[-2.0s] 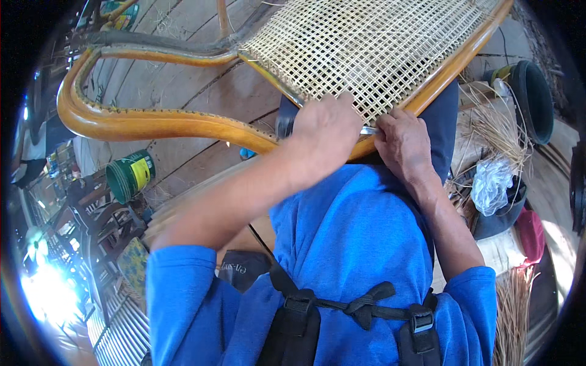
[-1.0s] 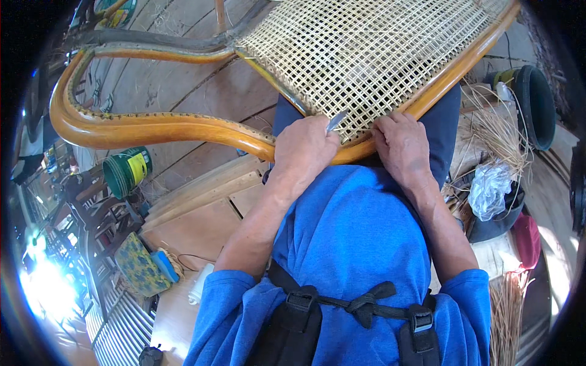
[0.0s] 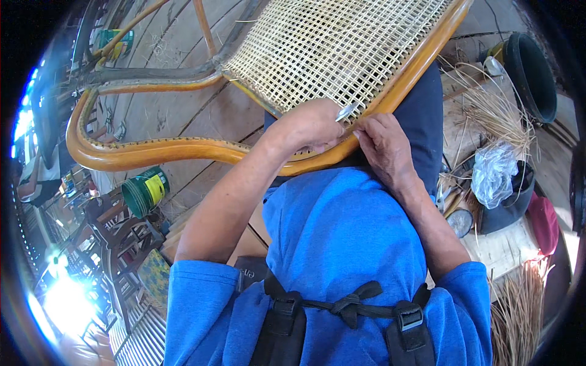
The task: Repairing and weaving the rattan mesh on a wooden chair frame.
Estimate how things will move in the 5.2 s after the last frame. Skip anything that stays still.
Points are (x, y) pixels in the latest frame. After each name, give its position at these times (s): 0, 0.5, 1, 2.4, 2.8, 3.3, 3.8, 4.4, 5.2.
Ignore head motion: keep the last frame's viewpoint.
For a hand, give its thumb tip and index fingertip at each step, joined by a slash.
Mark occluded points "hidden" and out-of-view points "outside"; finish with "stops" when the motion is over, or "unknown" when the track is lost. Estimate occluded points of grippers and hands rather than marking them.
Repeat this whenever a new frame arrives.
small knife with dark handle: (342, 115) (353, 115) (349, 115) (306, 131) (310, 127) (304, 111) (279, 94) (294, 86) (333, 139)
left hand: (336, 132)/(331, 135) (338, 128)/(332, 128) (338, 127)/(332, 125) (304, 136)/(300, 139) (311, 132)/(306, 133) (286, 107)/(285, 107) (300, 117)/(302, 114) (310, 124)/(314, 118) (322, 149)/(315, 139)
right hand: (359, 134)/(357, 127) (358, 135)/(357, 126) (360, 133)/(361, 125) (348, 118)/(356, 110) (328, 133)/(326, 128) (322, 125)/(321, 123) (332, 130)/(335, 132) (332, 128)/(332, 119) (349, 128)/(344, 113)

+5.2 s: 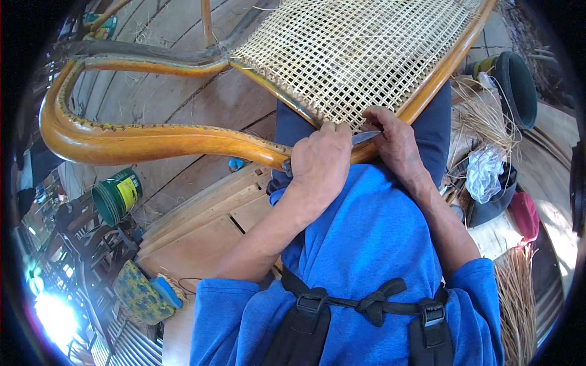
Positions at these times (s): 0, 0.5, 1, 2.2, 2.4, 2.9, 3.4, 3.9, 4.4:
small knife with dark handle: (357, 139) (352, 126) (294, 129) (316, 119) (320, 134) (280, 122) (289, 110) (282, 114) (275, 127)
left hand: (345, 149)/(339, 138) (344, 130)/(341, 122) (309, 135)/(306, 138) (324, 137)/(312, 132) (309, 132)/(301, 133) (321, 130)/(318, 131) (332, 127)/(328, 128) (326, 128)/(324, 128) (324, 129)/(319, 129)
right hand: (370, 130)/(367, 114) (361, 126)/(359, 114) (342, 135)/(338, 131) (455, 171)/(456, 164) (379, 142)/(378, 132) (355, 135)/(352, 126) (359, 141)/(359, 136) (358, 131)/(360, 130) (358, 129)/(361, 130)

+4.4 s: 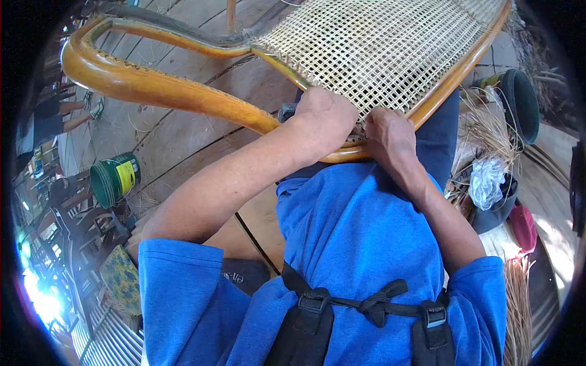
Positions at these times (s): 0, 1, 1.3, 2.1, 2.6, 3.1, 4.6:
small knife with dark handle: (291, 113) (341, 112) (341, 111) (330, 116) (400, 128) (381, 137) (405, 132)
left hand: (340, 120)/(334, 120) (346, 122)/(334, 120) (344, 121)/(336, 122) (338, 119)/(335, 123) (362, 100)/(358, 96) (344, 108)/(348, 111) (361, 88)/(368, 86)
right hand: (372, 124)/(374, 126) (370, 112)/(373, 110) (370, 113)/(374, 110) (362, 113)/(363, 111) (396, 142)/(397, 136) (380, 144)/(393, 150) (401, 146)/(412, 144)

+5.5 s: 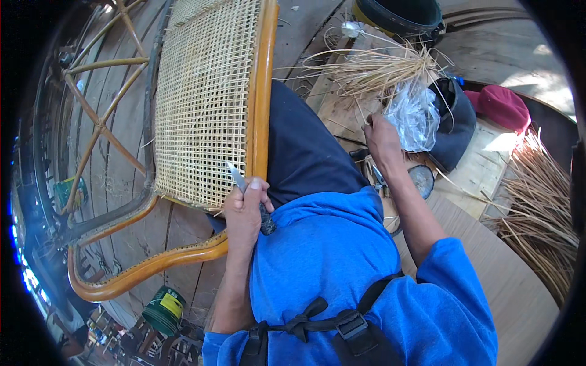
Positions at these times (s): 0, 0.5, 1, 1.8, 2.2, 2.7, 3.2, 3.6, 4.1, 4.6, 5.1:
small knife with dark handle: (244, 186) (284, 175) (261, 207) (263, 194) (250, 209) (267, 207) (264, 200) (279, 209) (259, 220) (202, 206) (226, 196)
wooden chair frame with rattan mesh: (203, 119) (203, 119) (203, 119) (203, 119) (203, 119) (203, 119) (203, 119) (203, 119) (203, 119) (212, 135) (192, 146)
thin rattan strand: hidden (355, 161) (276, 178) (331, 103) outside hidden hidden hidden (264, 207) (215, 196) (230, 184)
left hand: (255, 181)/(265, 189) (294, 189)/(298, 182) (262, 211)/(262, 212) (271, 192)/(274, 195) (260, 211)/(262, 222) (274, 204)/(282, 220) (266, 197)/(268, 200) (281, 219)/(277, 219) (256, 227)/(255, 222) (213, 211)/(214, 212) (224, 206)/(224, 207)
right hand: (369, 127)/(371, 121) (358, 153)/(358, 156) (278, 176)/(275, 175) (359, 81)/(355, 83) outside (391, 16)/(393, 16) unknown

